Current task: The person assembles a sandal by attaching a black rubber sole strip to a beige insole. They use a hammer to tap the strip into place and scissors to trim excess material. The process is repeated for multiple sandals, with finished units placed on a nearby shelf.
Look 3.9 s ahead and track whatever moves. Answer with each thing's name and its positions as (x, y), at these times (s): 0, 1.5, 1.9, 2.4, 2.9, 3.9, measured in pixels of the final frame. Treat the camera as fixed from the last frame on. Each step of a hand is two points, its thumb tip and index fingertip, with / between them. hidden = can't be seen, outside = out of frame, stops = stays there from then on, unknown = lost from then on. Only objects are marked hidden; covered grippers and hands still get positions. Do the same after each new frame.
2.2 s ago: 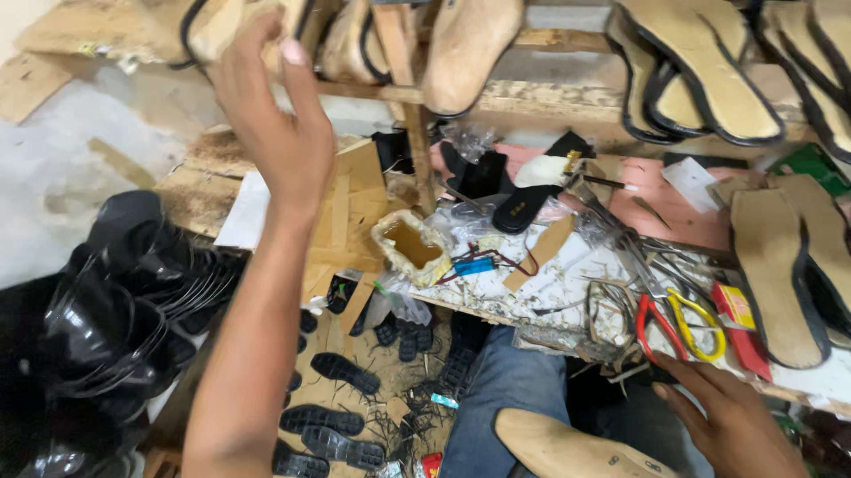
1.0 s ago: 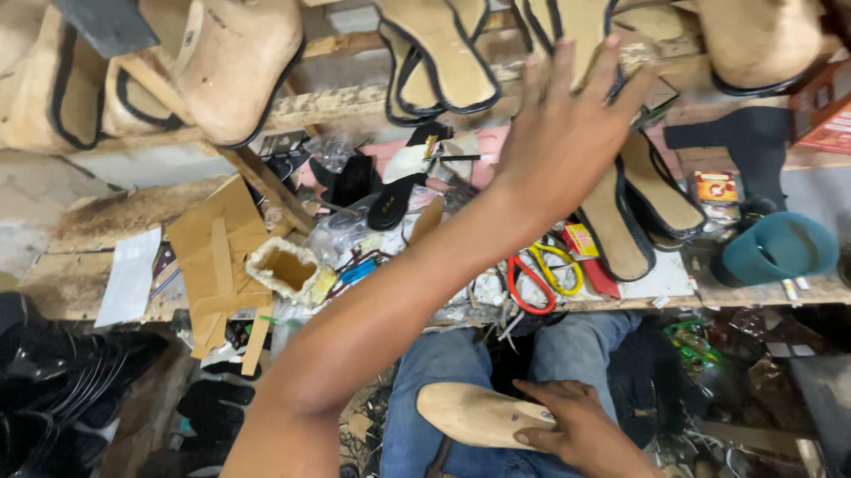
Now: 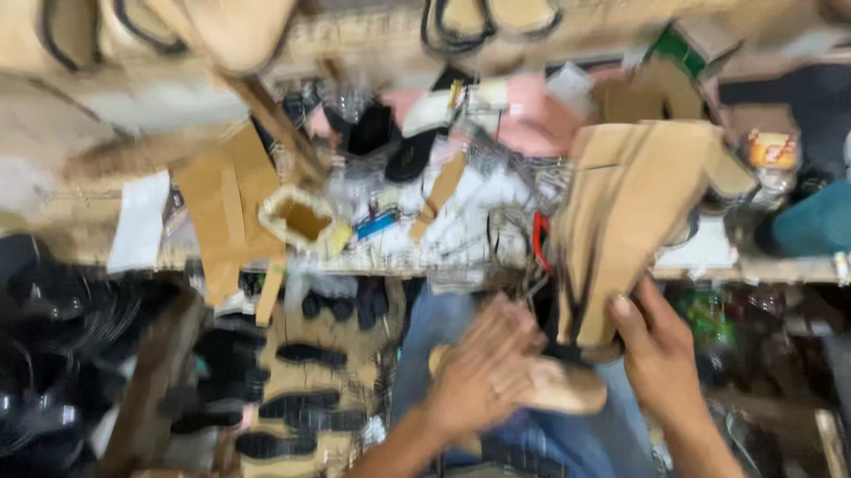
wooden shoe last: (539, 382) (511, 381) stops
stack of black-edged beige insoles: (618, 226) (443, 271) (458, 287) (437, 257) (417, 291) (388, 239)
black-edged beige insole: (523, 16) (523, 16) (523, 16) (523, 16) outside outside
left hand: (541, 378)/(536, 321) (409, 280)/(432, 258) (438, 311)/(450, 282) (456, 303)/(450, 259) (434, 299)/(448, 286) (374, 265)/(439, 238)
right hand: (614, 297)/(619, 256) (518, 361)/(523, 284) (515, 392)/(499, 303) (490, 362)/(485, 301) outside (486, 329)/(463, 296)

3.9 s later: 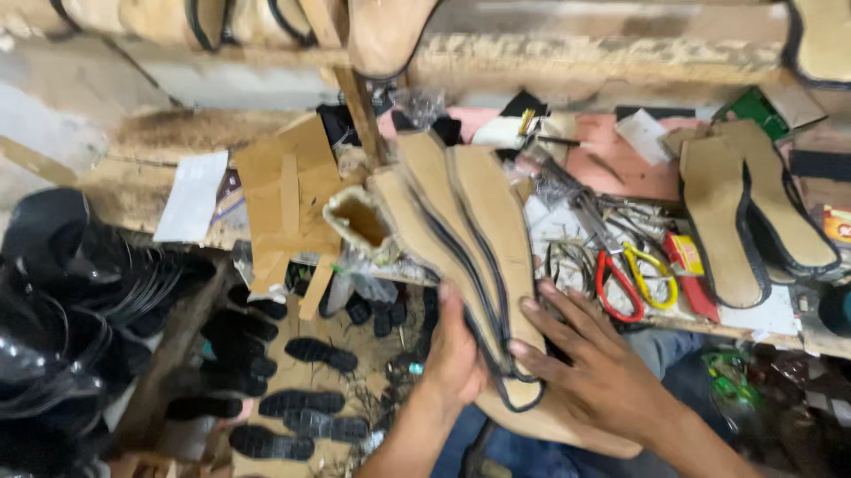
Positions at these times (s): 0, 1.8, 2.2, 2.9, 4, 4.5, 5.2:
wooden shoe last: (552, 422) (552, 422) (552, 422) (553, 424) (573, 405) (568, 379) (565, 381)
stack of black-edged beige insoles: (465, 259) hidden (657, 90) stops
beige insole with black labelled face: hidden (572, 365) (589, 357) (467, 291) (571, 396) (569, 372) (566, 382)
right hand: (545, 363)/(532, 327) (605, 409)/(597, 372) (634, 395)/(635, 365) (579, 448)/(567, 398) (548, 426)/(567, 363) (530, 393)/(537, 341) (544, 330)/(543, 313)

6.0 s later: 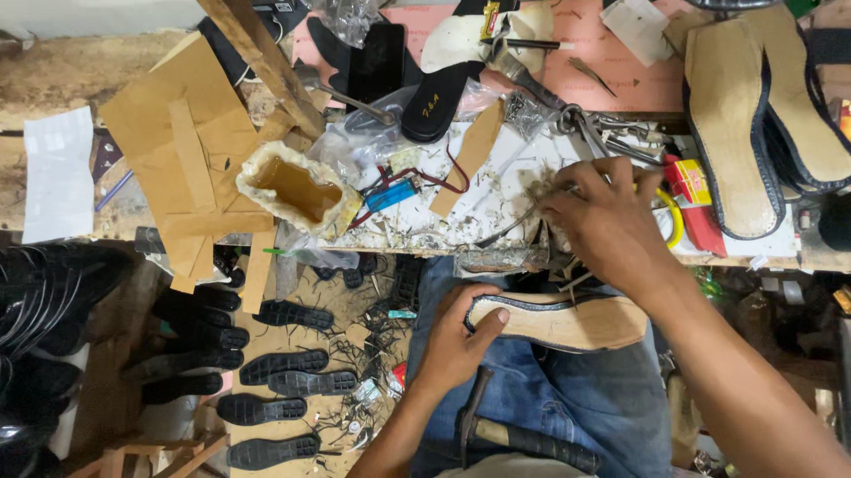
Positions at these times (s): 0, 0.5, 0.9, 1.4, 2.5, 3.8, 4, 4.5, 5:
wooden shoe last: (558, 319) (559, 321) (553, 318) (556, 318) (575, 328) (583, 333) (576, 330) stops
beige insole with black labelled face: (558, 325) (559, 327) (553, 325) (556, 325) (568, 338) (568, 344) (567, 338) stops
left hand: (504, 313)/(496, 293) (504, 316)/(495, 296) (502, 316)/(493, 296) (501, 316)/(490, 294) (513, 332)/(504, 308) (513, 337)/(505, 315) (513, 331)/(504, 308) (515, 330)/(506, 305) (515, 328)/(524, 302)
right hand: (559, 213)/(555, 200) (568, 163)/(567, 151) (551, 140)/(548, 129) (528, 116)/(529, 105) (546, 333)/(551, 324) (562, 349)/(561, 334) (549, 337)/(549, 324) (537, 339)/(541, 331) (535, 360)/(542, 309)

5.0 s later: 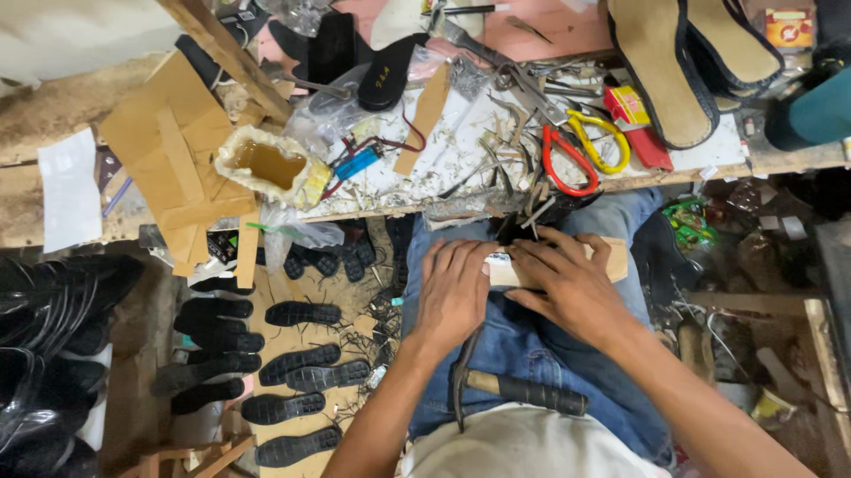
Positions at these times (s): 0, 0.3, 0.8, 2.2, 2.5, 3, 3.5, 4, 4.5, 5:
wooden shoe last: (545, 262) (543, 261) (543, 260) (542, 265) (547, 261) (546, 261) (544, 263) (547, 260) (479, 229) (497, 237)
beige insole with black labelled face: (539, 268) (544, 266) (543, 269) (543, 271) (547, 268) (547, 266) (544, 270) (550, 286) (496, 166) (506, 218)
cobbler's hammer with black grip: (505, 386) (505, 386) (505, 386) (572, 294) (543, 285) (568, 297) (532, 372) (515, 393) stops
left hand: (487, 270)/(490, 243) (486, 263)/(481, 230) (493, 260)/(478, 239) (492, 259)/(477, 232) (493, 259)/(478, 226) (480, 257)/(474, 216) (489, 268)/(510, 233) (552, 301)/(570, 232) (412, 198)/(494, 176) (493, 223)/(528, 199)
right hand: (512, 300)/(511, 251) (506, 299)/(509, 239) (493, 366)/(498, 338) (567, 315)/(558, 278) (551, 313)/(547, 282) (560, 312)/(550, 279) (536, 394)/(524, 352) (540, 400)/(534, 381) (507, 332)/(526, 262) (618, 277)/(630, 225)

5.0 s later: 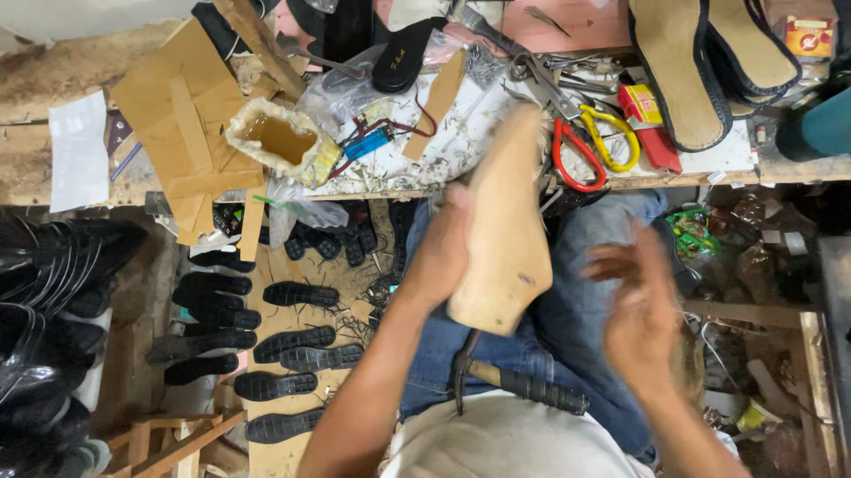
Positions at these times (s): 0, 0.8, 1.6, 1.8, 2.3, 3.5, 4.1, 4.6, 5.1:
wooden shoe last: (503, 226) (520, 273) (539, 263) (537, 264) (546, 264) (520, 263) (545, 269) (543, 262) (515, 268)
beige insole with black labelled face: (512, 209) (520, 281) (539, 271) (537, 272) (541, 274) (520, 260) (545, 265) (543, 260) (508, 271)
metal pincers: hidden (554, 60) (625, 50) (573, 246) (562, 266) (535, 112) stops
left hand: (500, 211)/(535, 191) (477, 288)/(458, 252) (496, 257)/(478, 230) (501, 257)/(486, 229) (512, 266)/(502, 237) (472, 276)/(454, 233) (472, 288)/(468, 239) (476, 275)/(463, 235) (484, 260)/(472, 246)
right hand: (620, 273)/(635, 222) (566, 73)/(564, 49) (595, 90)/(603, 71) (589, 259)/(568, 226) (564, 294)/(569, 289) (502, 296)/(494, 240) (524, 304)/(510, 246) (516, 294)/(503, 242) (519, 254)/(505, 224)

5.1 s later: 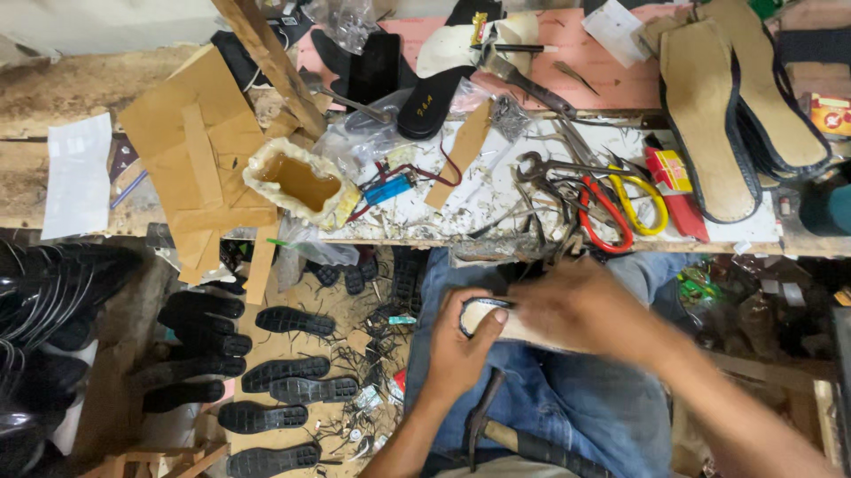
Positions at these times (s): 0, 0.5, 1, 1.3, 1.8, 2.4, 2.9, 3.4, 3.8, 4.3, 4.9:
wooden shoe last: (532, 323) (553, 314) (550, 312) (549, 312) (548, 313) (548, 313) (551, 314) (549, 316) (552, 313) (550, 318) (565, 318)
beige insole with black labelled face: (525, 325) (553, 323) (550, 321) (549, 322) (548, 322) (548, 322) (544, 327) (545, 325) (549, 322) (547, 327) (564, 326)
metal pincers: (561, 169) (561, 169) (561, 169) (561, 169) (579, 128) (588, 134) stops
left hand: (500, 312)/(488, 295) (498, 311)/(484, 295) (497, 311)/(485, 295) (496, 310)/(483, 295) (493, 310)/(480, 295) (493, 309)/(480, 293) (496, 313)/(482, 296) (494, 316)/(481, 299) (493, 311)/(479, 294) (477, 311)/(474, 300) (519, 319)/(511, 285)
right hand: (538, 309)/(523, 276) (627, 132)/(640, 133) (639, 135)/(633, 126) (608, 124)/(602, 115) (573, 158)/(563, 132) (516, 187)/(508, 171) (553, 325)/(546, 306) (529, 323)/(531, 310) (528, 338)/(524, 289) (517, 357)/(520, 305) (514, 367)/(531, 304)

